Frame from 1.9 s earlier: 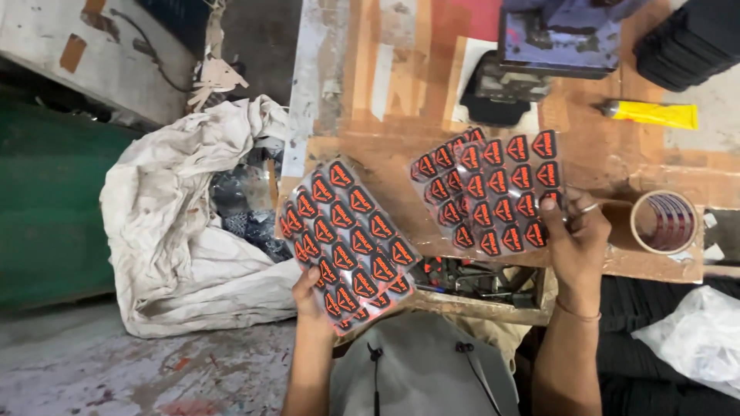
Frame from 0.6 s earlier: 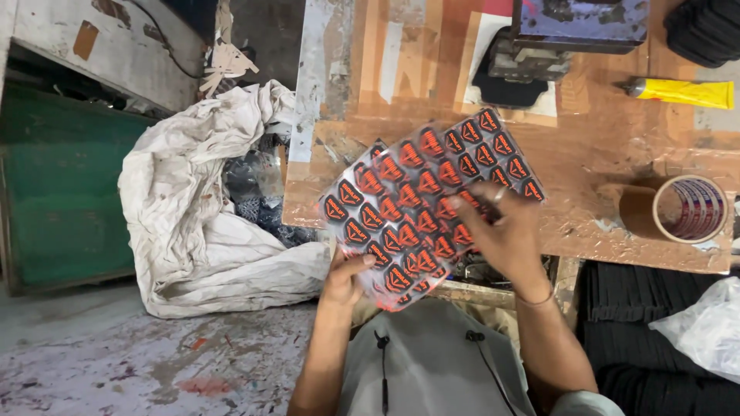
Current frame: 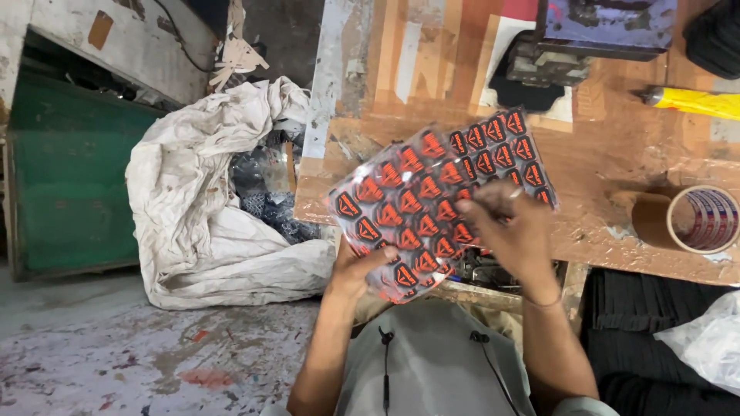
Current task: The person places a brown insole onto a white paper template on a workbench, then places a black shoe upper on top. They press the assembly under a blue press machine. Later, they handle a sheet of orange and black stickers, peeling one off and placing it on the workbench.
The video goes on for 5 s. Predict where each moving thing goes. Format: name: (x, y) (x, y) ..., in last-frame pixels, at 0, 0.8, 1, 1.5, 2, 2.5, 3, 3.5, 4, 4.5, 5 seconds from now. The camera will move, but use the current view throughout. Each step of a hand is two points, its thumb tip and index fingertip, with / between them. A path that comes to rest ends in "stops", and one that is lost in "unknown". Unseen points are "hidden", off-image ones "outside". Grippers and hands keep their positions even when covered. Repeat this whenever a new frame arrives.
stack of orange and black sticker sheets: (387, 237) (388, 219) (393, 219) (377, 227) (389, 225) (394, 217) (383, 223) (396, 226) (395, 217) (393, 223) (404, 223)
orange and black sticker sheet: (419, 199) (484, 168) (499, 155) (499, 155) hidden hidden hidden hidden hidden hidden hidden
orange and black sticker sheet: hidden hidden (395, 211) (432, 200) (498, 162) hidden hidden hidden hidden hidden hidden
orange and black sticker sheet: hidden hidden hidden hidden (404, 207) (497, 168) (511, 149) hidden hidden hidden hidden
orange and black sticker sheet: hidden hidden hidden hidden hidden (395, 208) (442, 186) (501, 160) hidden hidden hidden
orange and black sticker sheet: hidden hidden hidden hidden hidden hidden hidden (402, 206) (506, 165) (504, 153) hidden
orange and black sticker sheet: hidden hidden hidden hidden hidden hidden hidden hidden (399, 214) (428, 210) (503, 160)
left hand: (390, 252)/(377, 206) (373, 243)/(368, 207) (381, 245)/(373, 204) (384, 244)/(377, 206) (387, 245)/(376, 205) (383, 245)/(377, 207) (384, 242)/(377, 206) (400, 247)/(389, 208) (386, 236)/(377, 202) (392, 237)/(380, 197) (393, 240)/(390, 200)
right hand: (463, 205)/(472, 196) (534, 184)/(540, 180) (523, 176)/(552, 153) (479, 203)/(486, 197) (512, 177)/(534, 168) (530, 177)/(550, 157) (500, 199)/(508, 197) (445, 221)/(459, 197) (546, 185)/(566, 185) (463, 209)/(477, 201) (486, 202)/(497, 178)

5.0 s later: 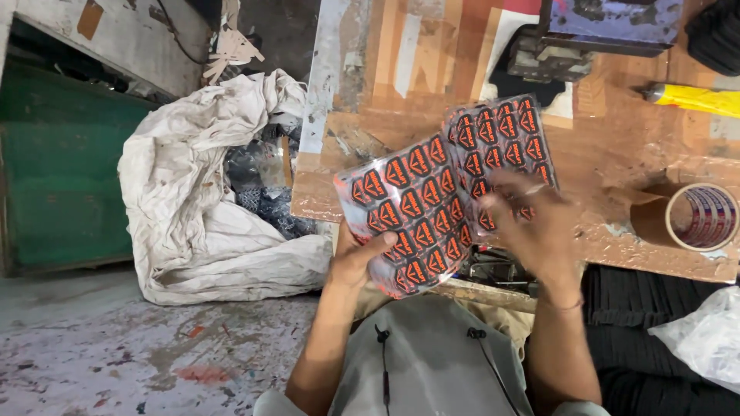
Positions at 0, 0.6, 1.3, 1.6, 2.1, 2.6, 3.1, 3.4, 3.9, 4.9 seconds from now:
stack of orange and black sticker sheets: (402, 220) (401, 213) (399, 213) (391, 216) (400, 216) (390, 210) (395, 213) (397, 210) (386, 213) (394, 212)
orange and black sticker sheet: (410, 210) (499, 162) hidden hidden hidden hidden hidden hidden hidden hidden
orange and black sticker sheet: hidden (404, 209) (501, 154) (501, 154) hidden hidden hidden hidden hidden hidden
orange and black sticker sheet: hidden hidden (403, 209) (426, 199) (497, 156) hidden hidden hidden hidden hidden
orange and black sticker sheet: hidden hidden hidden hidden (404, 211) (499, 170) (512, 152) hidden hidden hidden
orange and black sticker sheet: hidden hidden hidden hidden hidden (391, 208) (428, 197) (500, 169) (516, 135) hidden
orange and black sticker sheet: hidden hidden hidden hidden hidden hidden hidden (402, 206) (465, 187) hidden
left hand: (392, 237)/(388, 197) (390, 233)/(387, 198) (389, 230)/(386, 201) (385, 231)/(379, 198) (394, 236)/(389, 202) (383, 230)/(379, 200) (391, 228)/(385, 195) (388, 228)/(384, 198) (378, 224)/(373, 192) (384, 227)/(379, 198)
right hand: (485, 199)/(496, 174) (513, 177)/(537, 154) (490, 191)/(506, 167) (469, 205)/(481, 203) (472, 206)/(482, 182) (539, 171)/(555, 175) (470, 205)/(481, 202) (544, 170)/(564, 160) (511, 192)/(517, 190) (503, 184)/(525, 162)

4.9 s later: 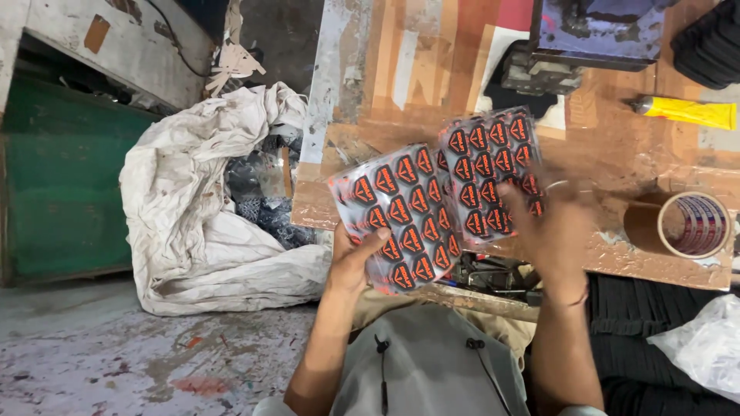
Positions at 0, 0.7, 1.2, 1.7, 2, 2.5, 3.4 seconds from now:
orange and black sticker sheet: (399, 215) (464, 190) (500, 164) hidden hidden hidden hidden
orange and black sticker sheet: hidden hidden (414, 209) (501, 165) (501, 165) hidden hidden
orange and black sticker sheet: hidden hidden hidden (399, 208) (433, 201) (496, 171) hidden
orange and black sticker sheet: hidden hidden hidden hidden hidden (396, 212) (496, 166)
right hand: (503, 190)/(524, 168) (512, 191)/(513, 183) (446, 219)/(460, 199) (495, 194)/(506, 180) (463, 211)/(475, 210) (508, 185)/(532, 177) (450, 218)/(460, 202)

